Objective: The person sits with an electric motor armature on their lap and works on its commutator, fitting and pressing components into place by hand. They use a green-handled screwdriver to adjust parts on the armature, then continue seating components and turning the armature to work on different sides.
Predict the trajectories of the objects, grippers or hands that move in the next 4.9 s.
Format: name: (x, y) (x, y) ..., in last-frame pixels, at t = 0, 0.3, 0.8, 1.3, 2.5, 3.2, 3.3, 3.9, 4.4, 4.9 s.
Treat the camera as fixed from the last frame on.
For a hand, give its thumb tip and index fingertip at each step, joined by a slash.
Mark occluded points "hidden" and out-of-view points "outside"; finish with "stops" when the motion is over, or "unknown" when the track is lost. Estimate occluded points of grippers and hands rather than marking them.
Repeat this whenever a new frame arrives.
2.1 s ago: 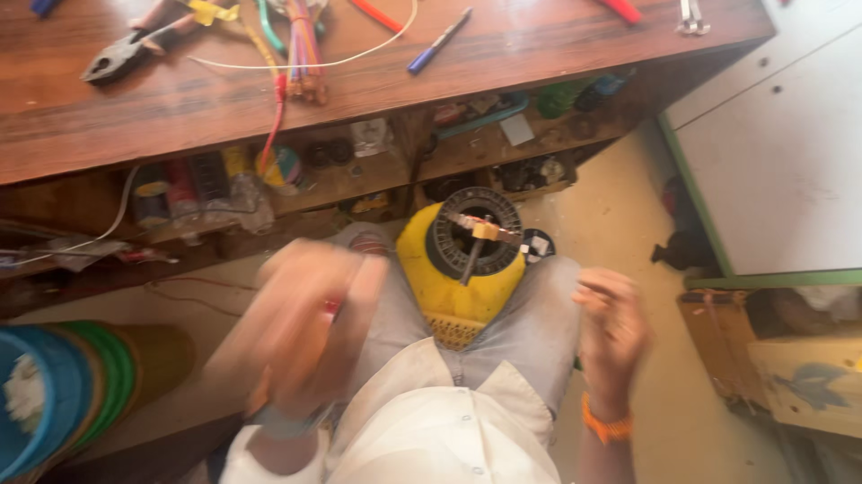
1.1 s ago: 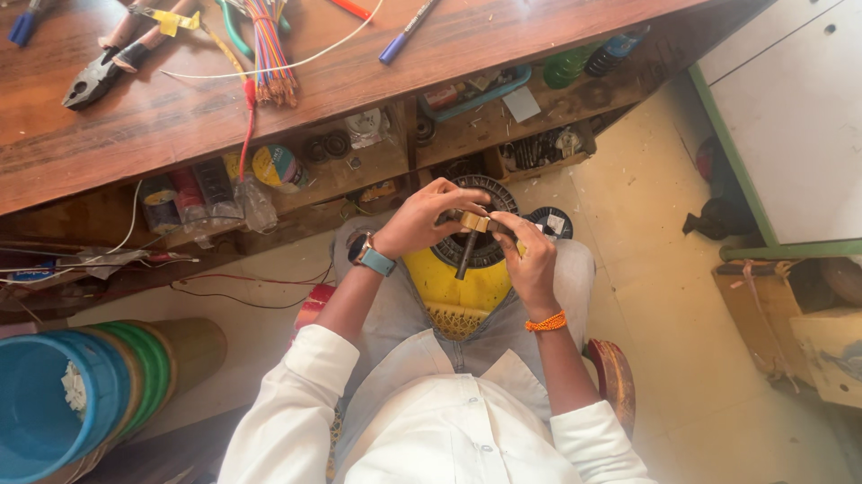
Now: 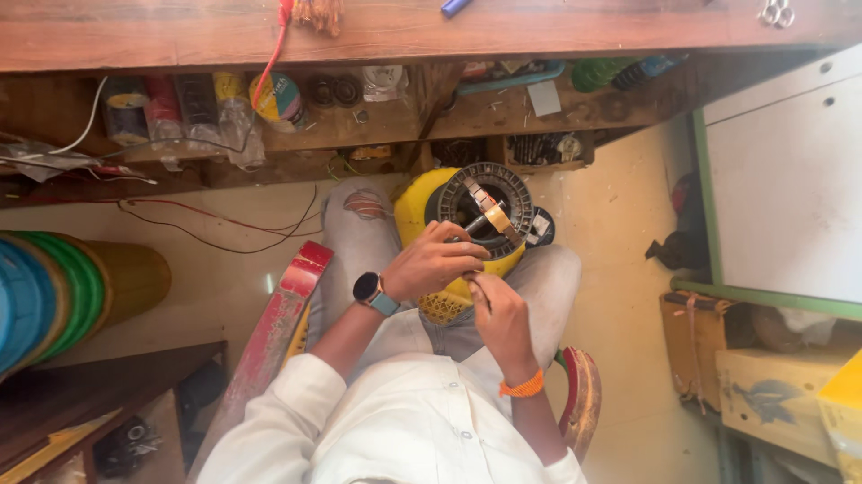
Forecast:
motor armature with shaft and tan tape: (496, 216) (492, 213) (494, 217) (483, 219) (478, 220) (484, 216) (483, 216) (474, 221) (469, 221) (479, 221)
left hand: (463, 273)/(480, 263) (467, 229)/(469, 225) (477, 222)/(475, 222) (471, 241)/(507, 215) (432, 263)/(451, 255) (466, 222)/(463, 221) (470, 222)/(467, 219) (463, 227)/(512, 190) (466, 232)/(504, 195) (446, 277)/(454, 264)
right hand: (473, 286)/(472, 276) (518, 226)/(518, 223) (525, 213)/(527, 208) (530, 264)/(529, 263) (444, 279)/(447, 272) (500, 210)/(498, 209) (505, 213)/(504, 210) (515, 246)/(511, 244) (461, 259)/(460, 249) (454, 285)/(454, 278)

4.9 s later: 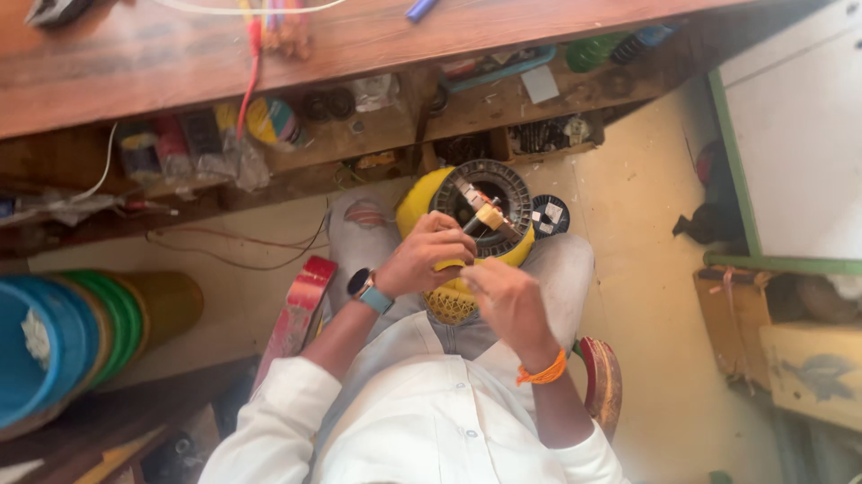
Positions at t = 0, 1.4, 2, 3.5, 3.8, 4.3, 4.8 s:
motor armature with shaft and tan tape: (488, 215) (481, 217) (478, 218) (497, 208) (505, 206) (506, 207) (479, 217)
left hand: (461, 276)/(467, 262) (472, 222)/(523, 181) (482, 235)/(521, 201) (487, 237)/(485, 230) (484, 213)/(485, 213) (492, 211)/(484, 208) (467, 222)/(518, 183)
right hand: (470, 284)/(469, 277) (525, 248)/(520, 245) (484, 249)/(485, 241) (517, 236)/(517, 229) (517, 189)/(516, 185) (532, 205)/(532, 200) (527, 239)/(523, 236)

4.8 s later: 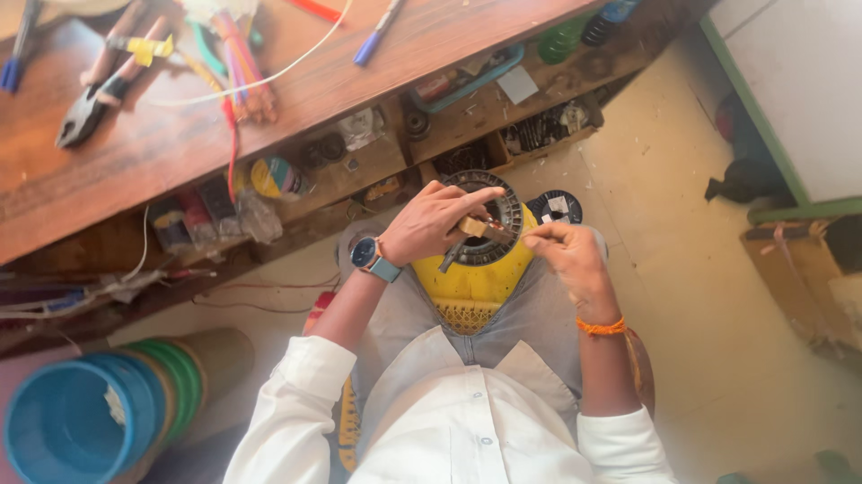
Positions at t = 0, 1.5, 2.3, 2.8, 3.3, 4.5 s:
left hand: (463, 233)/(501, 186) (467, 228)/(468, 226) (469, 239)/(488, 198) (455, 233)/(485, 188) (477, 271)/(464, 233) (480, 230)/(492, 188)
right hand: (528, 238)/(524, 235) (508, 199)/(509, 197) (534, 228)/(532, 230) (461, 273)/(461, 266) (476, 272)/(475, 270) (537, 243)/(534, 243)

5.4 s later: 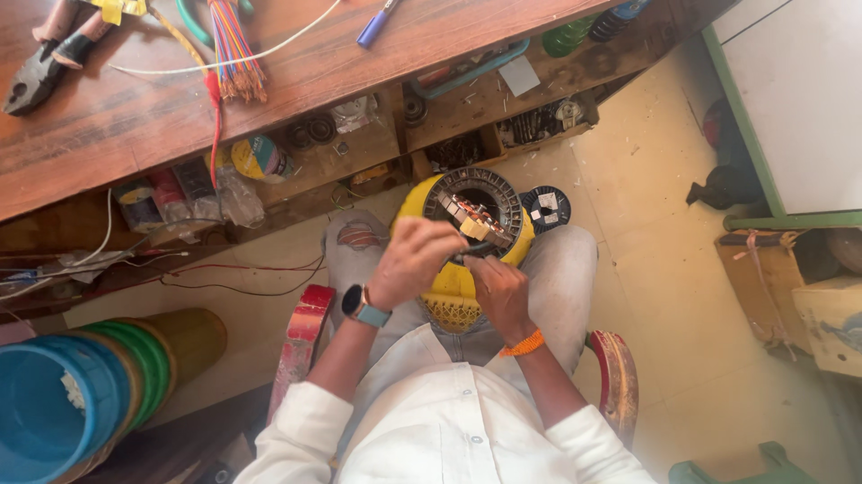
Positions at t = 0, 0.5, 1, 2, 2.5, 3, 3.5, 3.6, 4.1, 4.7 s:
motor armature with shaft and tan tape: (473, 226) (479, 215) (488, 210) (499, 210) (515, 216) (505, 200) (509, 198) (503, 205) (475, 226) (481, 225)
left hand: (448, 251)/(465, 239) (468, 226)/(468, 224) (479, 216)/(476, 213) (504, 218)/(529, 166) (506, 211)/(523, 201) (502, 212)/(499, 204) (498, 208)/(490, 205) (493, 211)/(478, 201) (472, 231)/(506, 183) (460, 239)/(486, 220)
right hand: (473, 265)/(468, 259) (490, 205)/(490, 203) (509, 202)/(508, 201) (530, 240)/(527, 232) (514, 257)/(509, 248) (515, 185)/(523, 183) (532, 193)/(531, 196) (533, 199)/(533, 201) (513, 242)/(513, 241) (477, 264)/(472, 258)

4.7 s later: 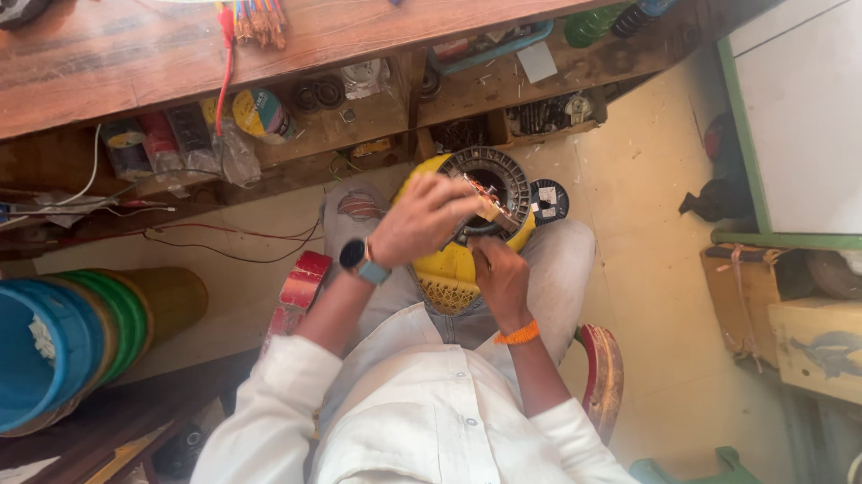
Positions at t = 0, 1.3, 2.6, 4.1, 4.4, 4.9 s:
motor armature with shaft and tan tape: (486, 207) (504, 192) (486, 199) (494, 190) (493, 203) (479, 197)
left hand: (462, 220)/(492, 202) (491, 196)/(487, 192) (485, 211)/(515, 178) (489, 193)/(476, 190) (485, 211)/(494, 183) (472, 202)/(512, 157)
right hand: (474, 248)/(471, 241) (531, 195)/(531, 192) (495, 228)/(495, 220) (527, 184)/(527, 183) (536, 205)/(535, 205) (485, 236)/(483, 233)

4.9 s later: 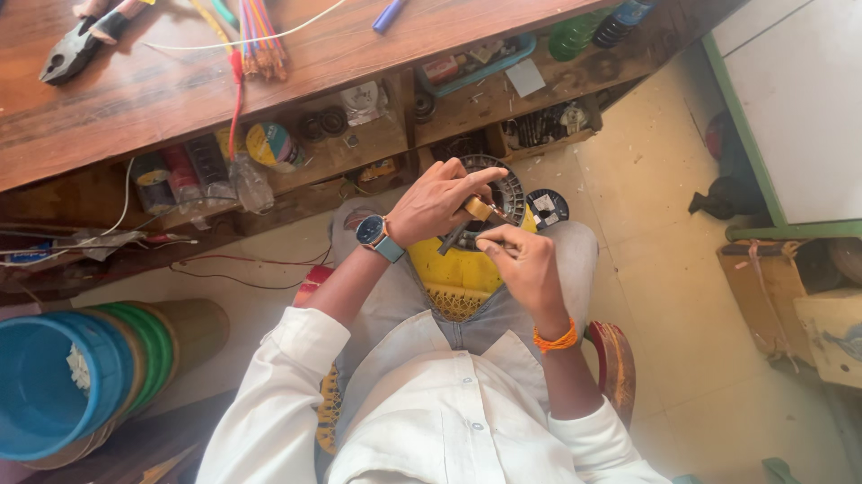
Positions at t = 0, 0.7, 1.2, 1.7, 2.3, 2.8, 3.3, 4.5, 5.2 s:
motor armature with shaft and tan tape: (477, 207) (482, 201) (489, 200) (487, 206) (478, 214) (475, 216) (477, 212) (458, 241) (463, 242)
left hand: (472, 214)/(504, 167) (477, 231)/(453, 202) (479, 212)/(450, 166) (481, 204)/(502, 169) (467, 217)/(499, 165) (461, 272)/(466, 239) (465, 223)/(427, 183) (437, 250)/(463, 194) (443, 252)/(470, 200)
right hand: (486, 245)/(484, 242) (495, 240)/(493, 236) (516, 187)/(517, 189) (526, 210)/(524, 211) (477, 247)/(477, 243) (473, 283)/(471, 276) (496, 192)/(495, 193) (490, 237)/(490, 240) (462, 278)/(465, 274)

